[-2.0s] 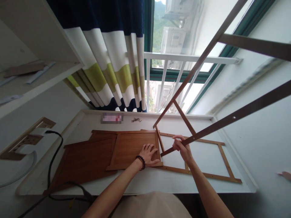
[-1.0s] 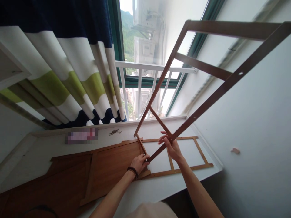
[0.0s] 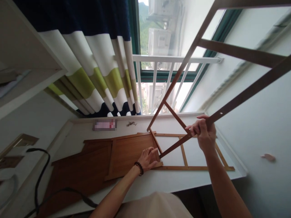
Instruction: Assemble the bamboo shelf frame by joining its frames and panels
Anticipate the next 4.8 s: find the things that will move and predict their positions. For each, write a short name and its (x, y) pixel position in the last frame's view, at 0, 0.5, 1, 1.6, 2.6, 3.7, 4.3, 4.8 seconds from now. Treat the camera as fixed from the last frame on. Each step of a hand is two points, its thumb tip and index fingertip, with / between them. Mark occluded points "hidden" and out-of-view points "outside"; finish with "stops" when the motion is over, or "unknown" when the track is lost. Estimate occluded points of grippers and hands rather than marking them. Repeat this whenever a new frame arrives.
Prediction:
ladder-shaped bamboo side frame: (177, 117) (175, 118) (172, 116) (178, 115) (188, 115) (180, 117) (181, 118) (185, 118)
bamboo shelf panel: (133, 156) (137, 155) (137, 155) (136, 154) (131, 159) (136, 161) (134, 159) (125, 157)
left hand: (154, 159)/(155, 148) (112, 152)/(105, 146) (115, 148)/(111, 138) (140, 137)/(139, 132) (138, 135)/(133, 139) (139, 135)/(136, 138) (158, 164)/(156, 146) (150, 156)/(155, 147)
right hand: (203, 120)/(200, 118) (203, 119)/(201, 120) (200, 117)/(197, 118) (208, 117)/(202, 118) (226, 118)/(215, 118) (221, 124)/(206, 124) (221, 124)/(204, 126) (223, 124)/(207, 126)

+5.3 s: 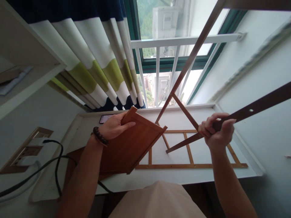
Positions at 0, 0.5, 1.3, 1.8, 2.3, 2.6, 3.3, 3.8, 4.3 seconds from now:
ladder-shaped bamboo side frame: (186, 113) (186, 113) (185, 113) (180, 113) (176, 114) (174, 113) (189, 113) (215, 118) (215, 118)
bamboo shelf panel: (130, 142) (132, 131) (137, 155) (137, 151) (135, 153) (134, 153) (141, 151) (146, 150) hidden
left hand: (136, 124)/(136, 118) (132, 132)/(133, 118) (160, 163)/(170, 155) (160, 161)/(164, 149) (159, 154)/(158, 142) (153, 136)/(151, 127) unknown
right hand: (235, 120)/(214, 121) (234, 119)/(213, 121) (229, 121)/(210, 123) (221, 124)/(203, 124) (218, 129)/(196, 126) (211, 132)/(194, 127) (224, 122)/(216, 123) (255, 123)/(245, 124) (244, 127)/(239, 124)

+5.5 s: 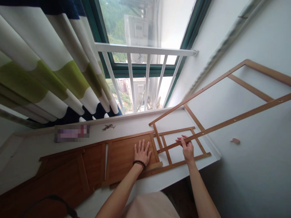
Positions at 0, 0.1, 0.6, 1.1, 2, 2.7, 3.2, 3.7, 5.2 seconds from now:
ladder-shaped bamboo side frame: (195, 118) (196, 117) (201, 114) (198, 115) stops
bamboo shelf panel: (132, 157) (132, 156) (126, 160) (126, 160) (126, 160) (128, 160) (125, 160) (137, 126) (134, 153)
left hand: (150, 152)/(149, 143) (151, 149)/(149, 141) (144, 151)/(143, 143) (142, 152)/(141, 143) (105, 140)/(104, 134) (104, 133)/(103, 133) (103, 135)/(104, 135) (101, 136)/(105, 135) (110, 141)/(109, 142)
right hand: (184, 140)/(183, 137) (186, 138)/(185, 136) (193, 137)/(192, 136) (188, 140)/(192, 137) (144, 150)/(148, 145) (129, 147)/(130, 139) (127, 145)/(135, 142) (153, 123)/(153, 125) (141, 160)/(141, 158)

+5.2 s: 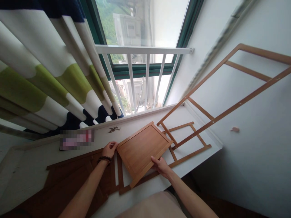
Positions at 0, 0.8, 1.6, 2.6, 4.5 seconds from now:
ladder-shaped bamboo side frame: (201, 109) (201, 109) (201, 109) (196, 111) (174, 118)
bamboo shelf panel: (144, 151) (143, 151) (143, 150) (142, 148) (107, 177)
left hand: (118, 143)/(117, 144) (148, 154)/(147, 157) (142, 135)/(143, 134) (140, 144)/(131, 140) (72, 178)/(70, 177)
right hand: (152, 157)/(151, 156) (146, 159)/(146, 161) (204, 136)/(203, 138) (194, 104)/(195, 105) (171, 114)/(176, 115)

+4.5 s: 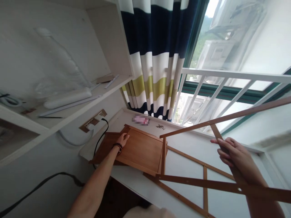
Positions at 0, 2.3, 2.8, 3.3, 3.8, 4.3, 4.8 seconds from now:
ladder-shaped bamboo side frame: (225, 151) (152, 107) (105, 116) (115, 133) (125, 131) (128, 132) (121, 137)
bamboo shelf panel: (141, 151) (132, 144) (134, 146) (134, 146) (134, 146) (134, 146) (134, 149)
left hand: (131, 135)/(130, 135) (144, 156)/(147, 145) (77, 131)/(93, 114) (80, 124)/(81, 123) (72, 126)/(87, 121) (143, 133)/(145, 132) (151, 138)/(153, 134)
right hand: (222, 142)/(229, 148) (147, 121)/(149, 121) unknown

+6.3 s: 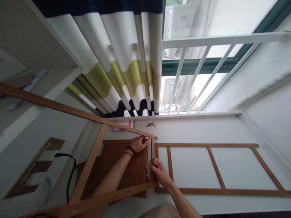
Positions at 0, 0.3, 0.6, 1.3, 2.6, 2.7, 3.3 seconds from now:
ladder-shaped bamboo side frame: (90, 163) (88, 170) (76, 167) (84, 170) (71, 177) (71, 177) (78, 171)
bamboo shelf panel: (124, 168) (122, 168) (120, 167) (120, 167) (117, 168) (117, 168) (115, 167)
left hand: (149, 141)/(148, 138) (148, 140)/(148, 136) (146, 142)/(148, 138) (144, 141)/(146, 138) (140, 139)/(146, 133) (139, 140)/(146, 133) (144, 136)/(144, 135)
right hand: (151, 167)/(157, 166) (149, 161)/(155, 165) (146, 158)/(150, 164) (145, 160)/(150, 165) (142, 162)/(147, 166) (142, 162)/(147, 166) (140, 162)/(144, 168)

